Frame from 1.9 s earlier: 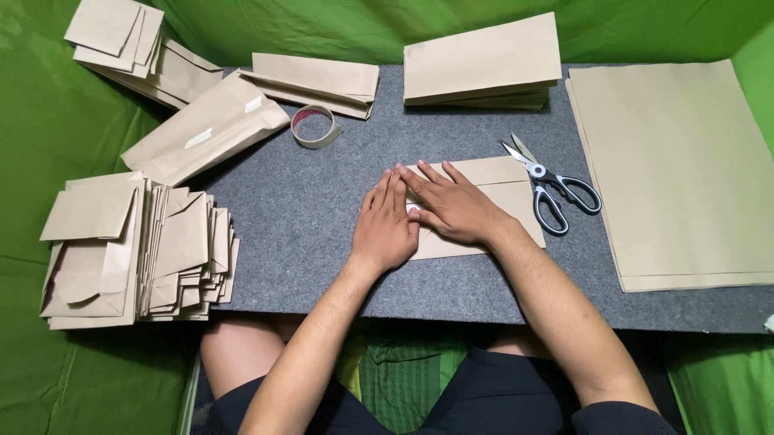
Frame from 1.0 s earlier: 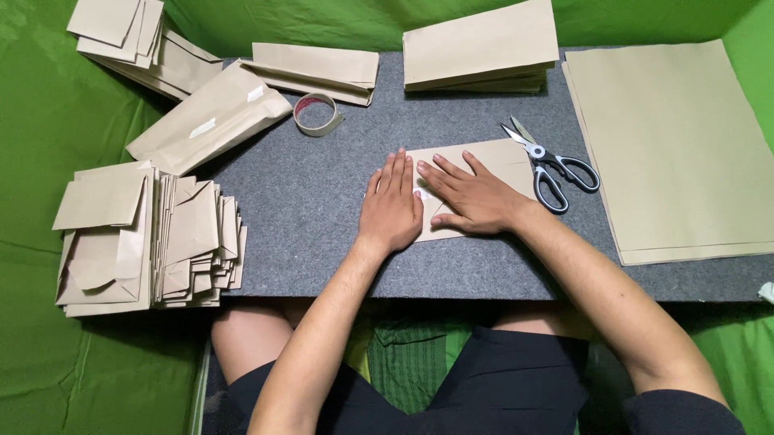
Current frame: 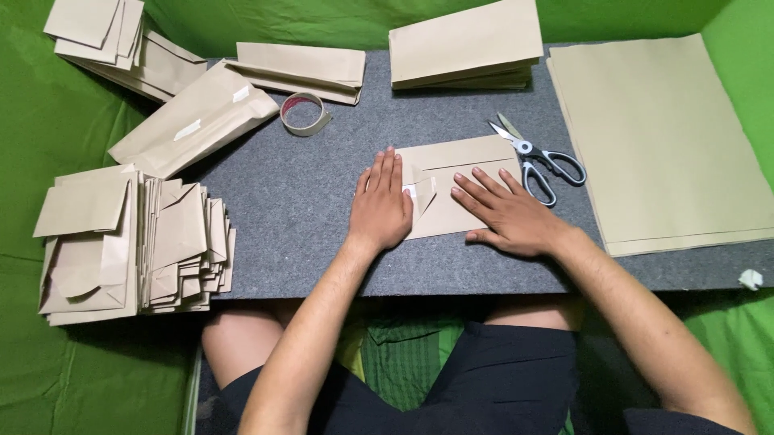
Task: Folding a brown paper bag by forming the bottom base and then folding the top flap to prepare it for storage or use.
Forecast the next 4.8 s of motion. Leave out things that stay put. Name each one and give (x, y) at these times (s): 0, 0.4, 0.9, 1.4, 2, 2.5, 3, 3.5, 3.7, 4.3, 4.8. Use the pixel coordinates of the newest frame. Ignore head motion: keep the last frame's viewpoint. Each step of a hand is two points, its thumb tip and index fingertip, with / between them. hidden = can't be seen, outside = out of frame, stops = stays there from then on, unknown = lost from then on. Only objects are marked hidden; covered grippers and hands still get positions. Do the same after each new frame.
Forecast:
brown paper bag with taped base: (438, 187) (424, 199) (410, 211) stops
left hand: (407, 194)/(398, 158) (392, 200)/(387, 165) (375, 216)/(368, 180) (391, 212)/(368, 179) stops
right hand: (465, 241)/(451, 193) (444, 253)/(439, 204) (390, 217)/(397, 187) (392, 226)/(405, 187) (440, 221)/(450, 182) (383, 215)/(391, 181) (416, 206)/(433, 173) (393, 214)/(407, 176) (378, 217)/(382, 181) (442, 201)/(458, 167) (387, 217)/(397, 183)

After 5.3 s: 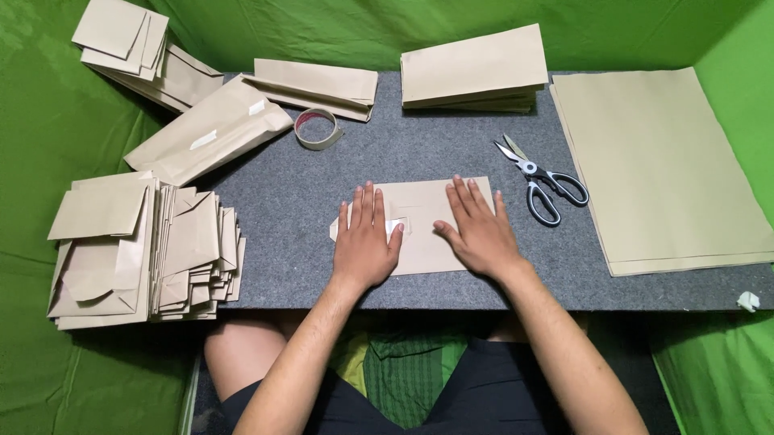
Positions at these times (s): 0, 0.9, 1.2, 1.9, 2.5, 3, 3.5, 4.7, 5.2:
right hand: (431, 221)/(447, 189) (405, 229)/(418, 196) (428, 227)/(441, 193) (402, 228)/(413, 196) (423, 226)/(431, 194) (421, 225)/(434, 193) (407, 233)/(414, 199) (421, 228)/(418, 199) (438, 231)/(439, 199)

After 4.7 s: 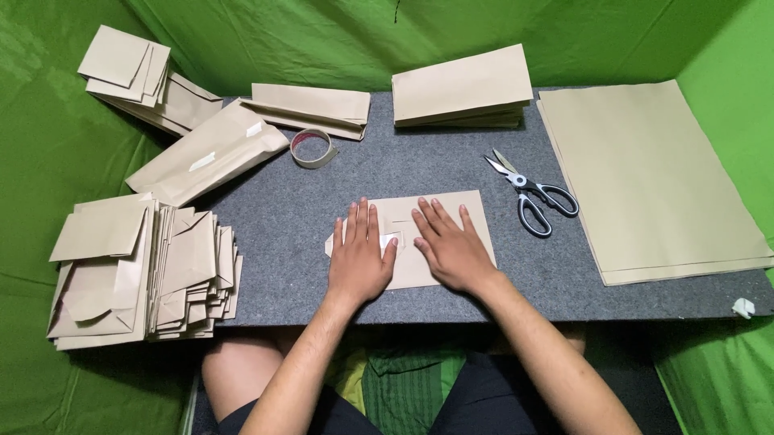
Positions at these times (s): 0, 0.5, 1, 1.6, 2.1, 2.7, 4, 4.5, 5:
left hand: (396, 241)/(374, 210) (396, 240)/(373, 209) (396, 242)/(373, 211) (377, 256)/(354, 218) (347, 270)/(329, 237) (384, 231)/(375, 204) (361, 302)/(334, 261) (387, 233)/(372, 206) (386, 265)/(370, 229)
right hand: (414, 242)/(412, 213) (431, 244)/(432, 212) (397, 238)/(383, 212) (400, 236)/(379, 218) stops

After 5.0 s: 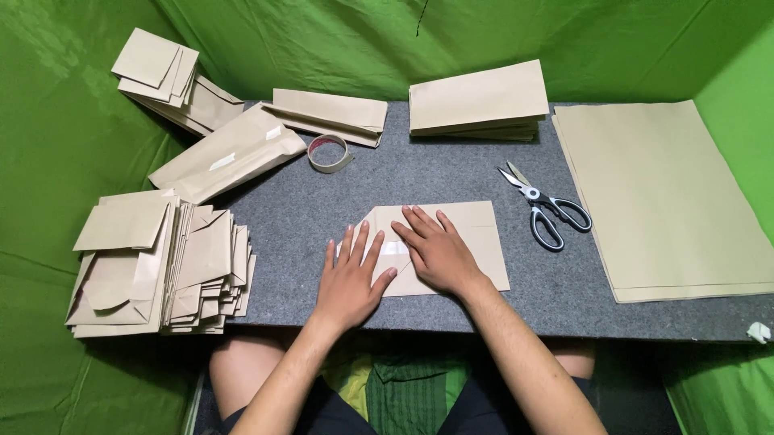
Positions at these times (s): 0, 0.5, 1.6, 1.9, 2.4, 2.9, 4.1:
left hand: (396, 271)/(381, 234) (378, 300)/(372, 261) (396, 256)/(386, 223) (394, 286)/(388, 252) (392, 312)/(385, 273) (403, 227)/(401, 210) (399, 228)/(397, 219)
right hand: (409, 245)/(392, 226) (412, 246)/(394, 222) (409, 245)/(392, 225) (409, 245)/(391, 226) (411, 247)/(393, 222) (434, 214)/(430, 203) (436, 216)/(432, 217)

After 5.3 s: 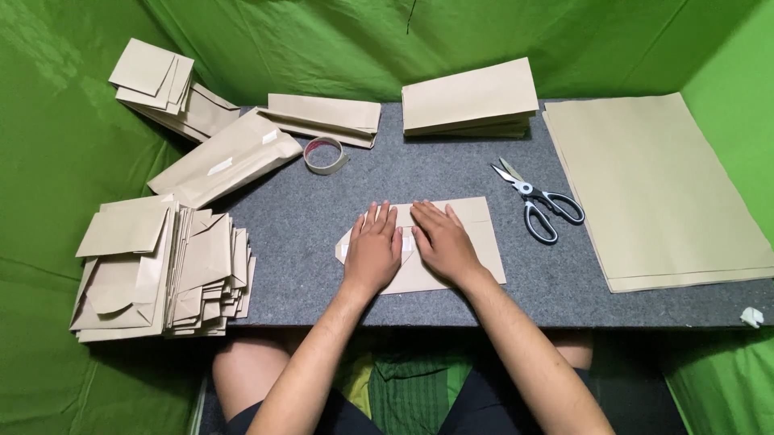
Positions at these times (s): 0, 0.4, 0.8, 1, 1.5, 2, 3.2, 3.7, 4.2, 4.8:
right hand: (413, 229)/(410, 210) (438, 219)/(446, 201) (411, 232)/(411, 209) (420, 226)/(427, 204) (405, 233)/(408, 210) (419, 229)/(428, 204) (441, 226)/(455, 202) (408, 235)/(422, 214) (436, 232)/(457, 209) (429, 232)/(441, 209)

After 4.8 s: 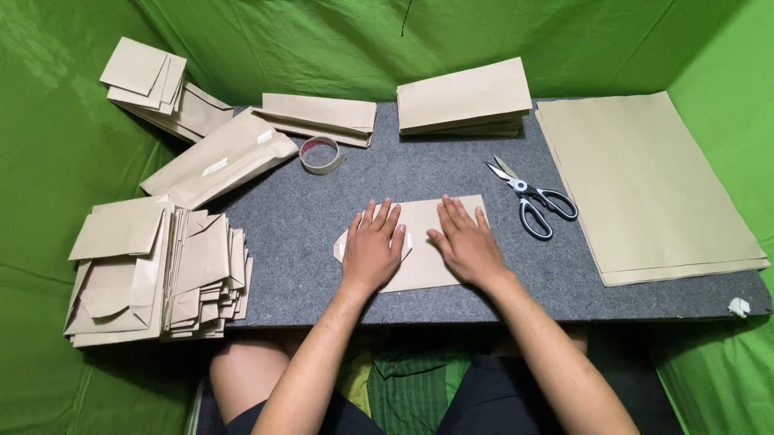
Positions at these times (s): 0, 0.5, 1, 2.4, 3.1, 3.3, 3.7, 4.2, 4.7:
left hand: (404, 228)/(400, 208) (406, 232)/(400, 209) (402, 234)/(398, 208) (412, 242)/(399, 213) stops
right hand: (427, 230)/(438, 208) (414, 233)/(431, 211) (438, 228)/(450, 206) (421, 235)/(435, 211) (432, 231)/(447, 209) (402, 235)/(411, 210) (440, 229)/(453, 205) (400, 240)/(413, 213) (444, 230)/(460, 204)

